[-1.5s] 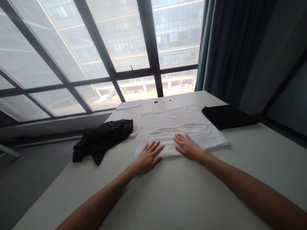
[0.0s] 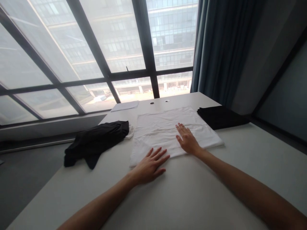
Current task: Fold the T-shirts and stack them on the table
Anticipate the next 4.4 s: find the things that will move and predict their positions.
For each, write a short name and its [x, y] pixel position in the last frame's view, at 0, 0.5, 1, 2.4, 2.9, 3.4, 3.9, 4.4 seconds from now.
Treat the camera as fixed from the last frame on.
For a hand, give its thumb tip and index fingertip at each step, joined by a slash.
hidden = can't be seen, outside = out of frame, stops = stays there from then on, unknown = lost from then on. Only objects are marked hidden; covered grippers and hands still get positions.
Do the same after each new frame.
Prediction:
white T-shirt: [171, 130] [171, 130] [171, 130] [173, 138] [174, 148] stops
right hand: [177, 136]/[176, 126] [185, 130]/[184, 123] [197, 128]/[197, 123] [228, 151]/[224, 154] [226, 149]/[222, 148] [210, 135]/[211, 136] stops

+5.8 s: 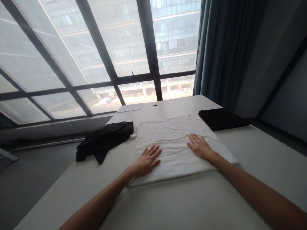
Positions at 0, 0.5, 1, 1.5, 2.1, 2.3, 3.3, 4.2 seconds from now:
left hand: [160, 161]/[162, 149] [180, 157]/[179, 146] [180, 157]/[179, 145] unknown
right hand: [188, 144]/[188, 136] [198, 142]/[197, 135] [194, 147]/[192, 139] [205, 143]/[204, 136] [203, 142]/[200, 135] [201, 144]/[200, 138] [202, 145]/[200, 138] [186, 169]/[178, 155]

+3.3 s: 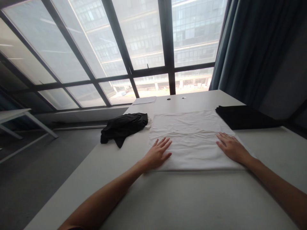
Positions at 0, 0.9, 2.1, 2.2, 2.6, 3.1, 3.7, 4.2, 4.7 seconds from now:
white T-shirt: [192, 137] [192, 137] [192, 137] [192, 137] [192, 137] [192, 137] [192, 137] [194, 139] [196, 153]
left hand: [171, 154]/[172, 142] [182, 180]/[191, 166] [163, 145]/[163, 137] [163, 145]/[163, 137] [163, 145]/[163, 137] [158, 169]/[165, 156] [145, 171]/[152, 168] [144, 167]/[151, 166] [136, 180]/[141, 182]
right hand: [218, 142]/[216, 135] [200, 163]/[192, 148] [223, 140]/[224, 135] [223, 140]/[224, 135] [226, 139]/[226, 133] [239, 163]/[230, 150] [257, 167]/[248, 164] unknown

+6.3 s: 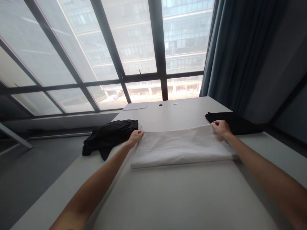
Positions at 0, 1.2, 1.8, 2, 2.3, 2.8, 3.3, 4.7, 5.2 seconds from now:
left hand: [146, 133]/[143, 137] [182, 148]/[181, 140] [183, 141]/[181, 133] [183, 141]/[181, 134] [183, 141]/[181, 134] [172, 136]/[169, 130] [158, 137]/[156, 132] [173, 149]/[172, 141] [173, 149]/[173, 141]
right hand: [212, 125]/[212, 125] [183, 143]/[181, 137] [186, 138]/[185, 132] [191, 134]/[192, 127] [200, 131]/[201, 126] [201, 132]/[202, 128] [201, 132]/[202, 128] [198, 133]/[199, 127] [208, 129]/[207, 125]

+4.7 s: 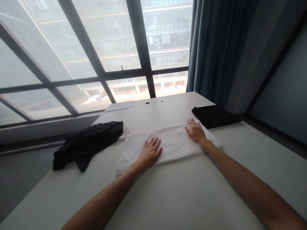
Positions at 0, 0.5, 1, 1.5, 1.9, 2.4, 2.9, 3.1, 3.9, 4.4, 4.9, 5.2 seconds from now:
left hand: [161, 149]/[161, 140] [161, 149]/[161, 140] [161, 148]/[161, 140] [146, 146]/[145, 138] [139, 150]/[140, 142] [137, 140]/[137, 134] [149, 135]/[148, 128] [160, 135]/[158, 128] [163, 138]/[162, 132] [163, 138]/[162, 131] [167, 139]/[166, 131] [167, 140]/[166, 132]
right hand: [186, 129]/[186, 123] [195, 124]/[194, 121] [193, 134]/[192, 128] [197, 136]/[197, 131] [198, 136]/[197, 131] [198, 136]/[197, 131] [198, 136]/[197, 131] [198, 135]/[197, 131] [173, 132]/[173, 126] [169, 133]/[169, 126] [167, 135]/[165, 129] [180, 124]/[179, 121]

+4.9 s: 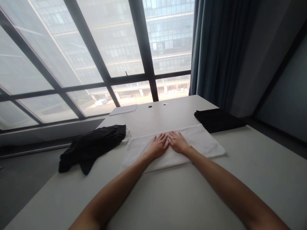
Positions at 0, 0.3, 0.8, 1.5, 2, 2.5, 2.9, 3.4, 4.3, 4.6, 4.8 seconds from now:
white T-shirt: [172, 147] [172, 147] [172, 147] [172, 147] [171, 148] [167, 149] [163, 150] [161, 149] [148, 153] stops
right hand: [168, 139]/[167, 133] [182, 128]/[181, 125] [208, 129]/[209, 131] [207, 134]/[212, 136] [201, 131]/[199, 128] unknown

